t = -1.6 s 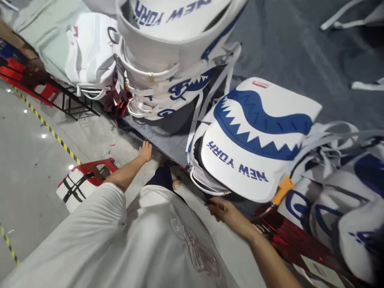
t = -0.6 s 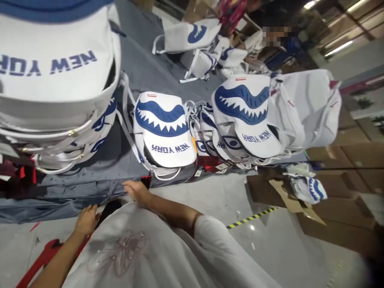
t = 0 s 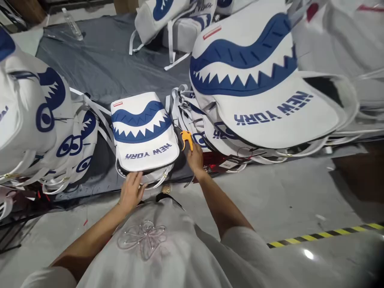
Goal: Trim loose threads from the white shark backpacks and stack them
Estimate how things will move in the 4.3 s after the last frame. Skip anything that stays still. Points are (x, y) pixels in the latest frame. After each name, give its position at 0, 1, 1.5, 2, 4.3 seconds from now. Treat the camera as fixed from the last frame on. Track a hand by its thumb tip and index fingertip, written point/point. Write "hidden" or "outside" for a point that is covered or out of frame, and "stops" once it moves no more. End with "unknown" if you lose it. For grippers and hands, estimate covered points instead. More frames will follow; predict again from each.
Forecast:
orange air blow gun: (187, 140) (182, 179) (158, 160) (158, 157) hidden
white shark backpack: (144, 136) (146, 140) (141, 133) (137, 128) (192, 101)
left hand: (145, 181)/(144, 172) (136, 125)/(130, 129) (151, 127)/(144, 136) (149, 117)/(140, 127) (161, 247)/(156, 245)
right hand: (189, 152)/(189, 145) (181, 182)/(177, 184) (151, 147)/(151, 156) (163, 162)/(164, 160) unknown

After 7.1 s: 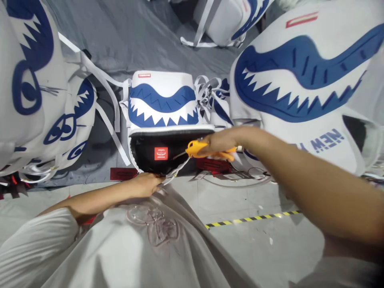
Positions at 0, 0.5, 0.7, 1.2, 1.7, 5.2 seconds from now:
orange air blow gun: (199, 149) (202, 200) (194, 185) (187, 167) (192, 150) hidden
white shark backpack: (165, 127) (165, 134) (160, 125) (165, 120) (164, 117) hidden
right hand: (196, 157)/(205, 159) (197, 205)/(194, 206) (188, 190)/(186, 189) (183, 168)/(189, 170) (190, 151)/(192, 159) unknown

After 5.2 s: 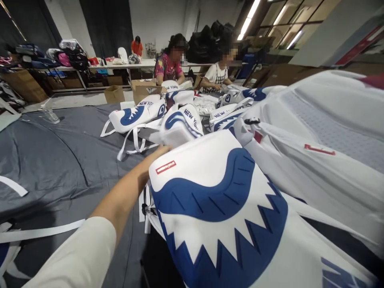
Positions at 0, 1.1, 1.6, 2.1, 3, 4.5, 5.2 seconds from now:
white shark backpack: (225, 216) outside (204, 271) outside (101, 270) (95, 262) (95, 262)

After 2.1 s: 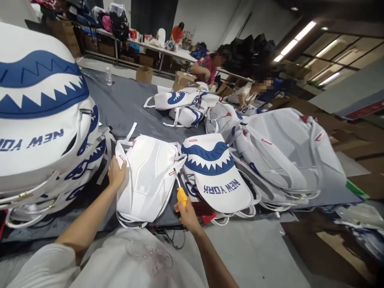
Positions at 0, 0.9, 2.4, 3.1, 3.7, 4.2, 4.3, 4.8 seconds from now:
orange air blow gun: (182, 198) (163, 165) (193, 178) (181, 212) (166, 221) (165, 211) (166, 212) (183, 237)
white shark backpack: (148, 178) (149, 176) (145, 170) (149, 168) (151, 168) stops
left hand: (131, 167)/(117, 159) (121, 179)/(132, 182) (158, 197)/(156, 186) (121, 183)/(124, 186) (124, 180)/(135, 185) (124, 176)/(139, 183) (126, 176)/(141, 183) (123, 176)/(140, 182)
right hand: (178, 201)/(180, 199) (161, 165)/(165, 171) (194, 174)/(197, 178) (181, 215)/(183, 216) (166, 225)/(169, 224) (163, 212)/(167, 213) (164, 211)/(167, 212) (182, 241)/(182, 241)

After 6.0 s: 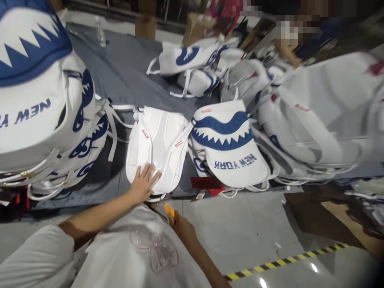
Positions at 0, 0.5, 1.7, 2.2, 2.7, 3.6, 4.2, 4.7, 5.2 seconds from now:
orange air blow gun: (170, 213) (174, 211) hidden hidden (156, 169) (174, 182) (175, 167) (195, 171) (206, 179)
white shark backpack: (157, 150) (160, 149) (148, 151) (169, 154) (162, 142) (156, 139) (168, 136) (164, 138) (168, 140)
left hand: (151, 189)/(158, 171) (161, 185)/(169, 171) (140, 170)/(144, 161) (192, 167)/(188, 168) (178, 143)/(170, 143) (168, 125)/(160, 134) (160, 124)/(151, 134) (165, 128)/(156, 137) (168, 129)/(158, 138)

